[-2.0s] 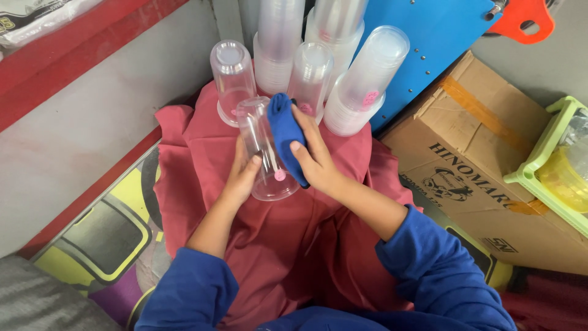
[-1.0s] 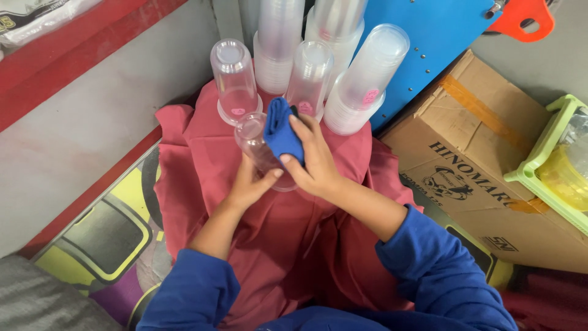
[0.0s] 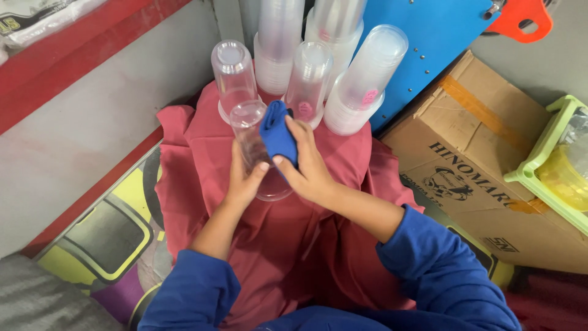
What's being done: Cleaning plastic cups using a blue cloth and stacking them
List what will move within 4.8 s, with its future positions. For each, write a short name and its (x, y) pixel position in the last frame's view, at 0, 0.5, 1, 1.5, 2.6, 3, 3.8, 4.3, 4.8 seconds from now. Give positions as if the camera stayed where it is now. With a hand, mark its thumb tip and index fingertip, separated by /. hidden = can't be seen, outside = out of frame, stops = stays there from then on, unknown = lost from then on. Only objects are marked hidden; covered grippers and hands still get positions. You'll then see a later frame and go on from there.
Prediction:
clear plastic cup with pink sticker: (261, 151) (263, 146) (276, 154) (274, 157) (273, 153) (270, 157) (265, 149) (273, 153) (264, 153)
folded blue cloth: (278, 136) (294, 138) (301, 135) (298, 135) (297, 135) (294, 137) (286, 138) (297, 134) (281, 140)
left hand: (270, 163)/(246, 130) (266, 157)/(248, 126) (250, 156)/(269, 138) (274, 156)/(266, 132) (258, 163)/(253, 126) (270, 159)/(249, 125) (253, 148)/(246, 123) (262, 163)/(245, 125) (265, 159)/(242, 127)
right hand: (277, 159)/(288, 117) (293, 149)/(307, 107) (298, 141)/(312, 102) (295, 140)/(309, 101) (294, 144)/(306, 105) (292, 143)/(302, 105) (285, 153)/(293, 113) (297, 137)/(304, 104) (280, 158)/(288, 119)

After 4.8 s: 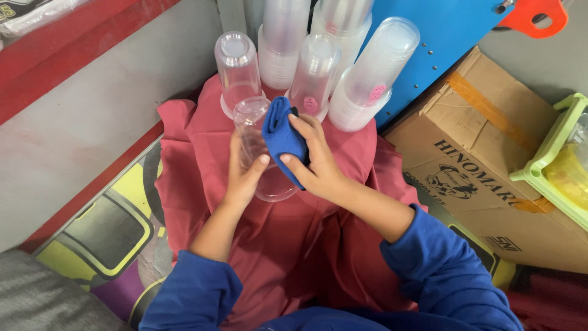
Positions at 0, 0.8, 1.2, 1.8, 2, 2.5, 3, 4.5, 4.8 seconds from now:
clear plastic cup with pink sticker: (266, 150) (259, 137) (282, 144) (265, 134) (269, 135) (272, 139) (283, 146) (278, 154) (277, 154)
folded blue cloth: (284, 137) (291, 137) (312, 125) (294, 132) (299, 131) (298, 134) (312, 126) (286, 129) (270, 123)
left hand: (267, 156)/(243, 123) (274, 156)/(231, 125) (281, 162)/(256, 129) (275, 151)/(240, 112) (276, 150)/(248, 115) (279, 155)/(252, 119) (294, 168)/(269, 126) (297, 172)/(263, 136) (301, 169)/(263, 133)
right hand: (283, 155)/(291, 115) (290, 146)/(298, 105) (311, 132)/(323, 94) (292, 142)/(303, 104) (297, 140)/(308, 103) (296, 140)/(306, 104) (309, 139)/(328, 103) (292, 145)/(271, 112) (272, 123)/(252, 109)

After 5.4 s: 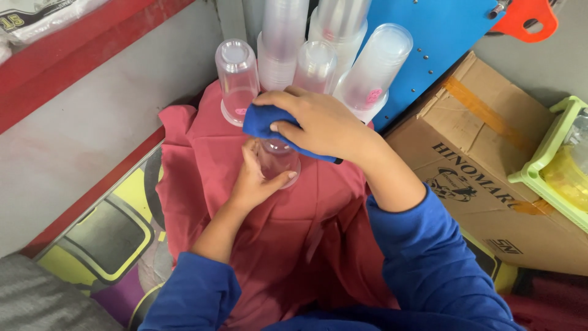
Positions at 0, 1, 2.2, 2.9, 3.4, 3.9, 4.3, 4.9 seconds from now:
folded blue cloth: (278, 127) (278, 122) (262, 117) (276, 112) (275, 113) (266, 119) (269, 121) (265, 117)
left hand: (298, 174)/(265, 138) (295, 173)/(266, 135) (288, 165)/(255, 127) (289, 168)/(258, 128) (292, 168)/(259, 125) (285, 168)/(263, 125) (290, 177)/(264, 138) (282, 169)/(263, 131)
right hand: (276, 128)/(253, 103) (280, 123)/(261, 103) (268, 129)/(243, 94) (273, 115)/(257, 80) (271, 114)/(263, 84) (261, 121)/(249, 91) (267, 123)/(264, 93) (262, 118)/(255, 88)

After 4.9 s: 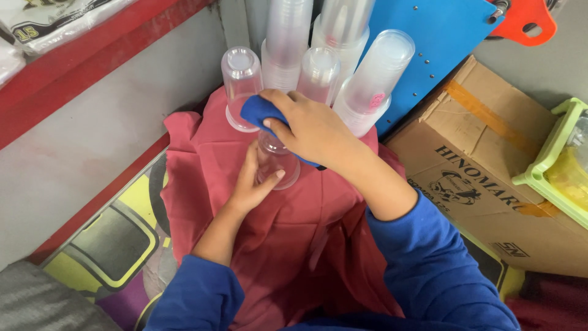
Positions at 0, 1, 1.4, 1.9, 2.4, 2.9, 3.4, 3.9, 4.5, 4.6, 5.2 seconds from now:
clear plastic cup with pink sticker: (277, 157) (263, 157) (243, 101) (275, 133) (283, 132) (263, 129) (282, 137) (261, 130) (285, 135) (283, 135) (270, 131)
folded blue cloth: (271, 121) (254, 110) (266, 84) (290, 77) (286, 67) (267, 79) (274, 84) (270, 100) (304, 91) (302, 93) (290, 97)
left hand: (287, 173)/(268, 136) (269, 174)/(251, 139) (227, 93)/(239, 82) (266, 126)/(261, 95) (279, 130)/(272, 105) (228, 120)/(246, 95) (249, 122)/(261, 98) (239, 120)/(239, 101) (265, 128)/(258, 101) (264, 125)/(260, 102) (253, 124)/(241, 99)
right hand: (268, 122)/(261, 94) (255, 133)/(249, 82) (263, 110)/(274, 60) (294, 93)/(299, 49) (286, 83)/(288, 33) (266, 105)/(264, 53) (275, 106)/(265, 67) (265, 122)/(263, 73) (305, 72)/(303, 35) (304, 73)/(301, 35) (274, 95)/(290, 40)

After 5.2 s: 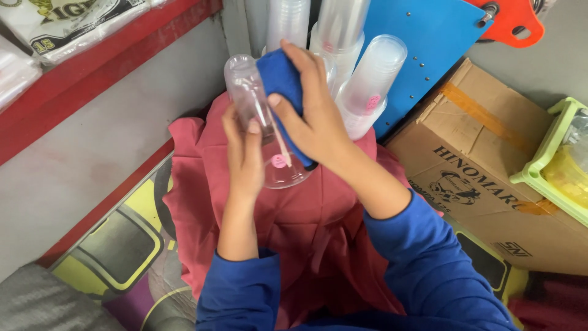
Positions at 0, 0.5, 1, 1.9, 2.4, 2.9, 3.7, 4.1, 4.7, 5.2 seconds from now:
clear plastic cup with pink sticker: (269, 131) (273, 131) (274, 127) (262, 128) (281, 132) (260, 129) (269, 131) (286, 129) (258, 126) (268, 122)
folded blue cloth: (286, 97) (287, 95) (281, 88) (269, 95) (298, 90) (270, 98) (282, 97) (295, 79) (275, 96) (296, 95)
left hand: (252, 124)/(241, 101) (263, 125)/(246, 99) (275, 133)/(247, 107) (256, 130)/(220, 100) (258, 134)/(238, 97) (244, 126)/(212, 92) (261, 125)/(222, 93) (278, 138)/(237, 97) (258, 133)/(208, 91) (263, 142)/(195, 97)
right hand: (271, 96)/(285, 45) (276, 94)/(289, 46) (273, 97)/(279, 50) (259, 118)/(261, 69) (295, 83)/(297, 39) (261, 112)/(268, 60) (277, 101)/(280, 50) (293, 83)/(293, 37) (269, 105)/(271, 53) (291, 82)/(290, 39)

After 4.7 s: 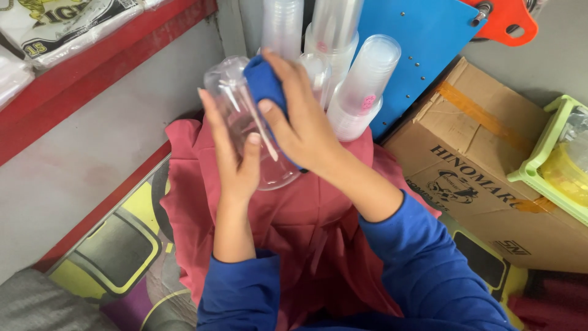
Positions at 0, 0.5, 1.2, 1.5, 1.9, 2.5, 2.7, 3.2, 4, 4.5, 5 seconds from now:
clear plastic cup with pink sticker: (253, 128) (262, 124) (281, 124) (274, 134) (260, 131) (260, 135) (257, 134) (254, 140) (256, 136) (284, 153) (265, 150)
folded blue cloth: (268, 97) (290, 96) (306, 80) (302, 98) (306, 93) (310, 99) (302, 97) (301, 100) (300, 99) (296, 103) (281, 107)
left hand: (252, 134)/(202, 93) (257, 143)/(188, 99) (304, 153)/(252, 95) (281, 154)/(258, 105) (271, 133)/(266, 105) (273, 129)/(283, 115) (261, 132)/(276, 111) (256, 130)/(278, 119) (266, 130)/(278, 116) (305, 182)/(256, 106) (249, 165)/(225, 108)
right hand: (262, 106)/(264, 55) (284, 83)/(283, 40) (303, 82)/(301, 31) (288, 104)/(275, 63) (296, 84)/(283, 49) (296, 82)/(284, 63) (290, 90)/(283, 53) (289, 88)/(277, 64) (289, 96)/(288, 53) (314, 120)/(291, 68) (292, 120)/(280, 67)

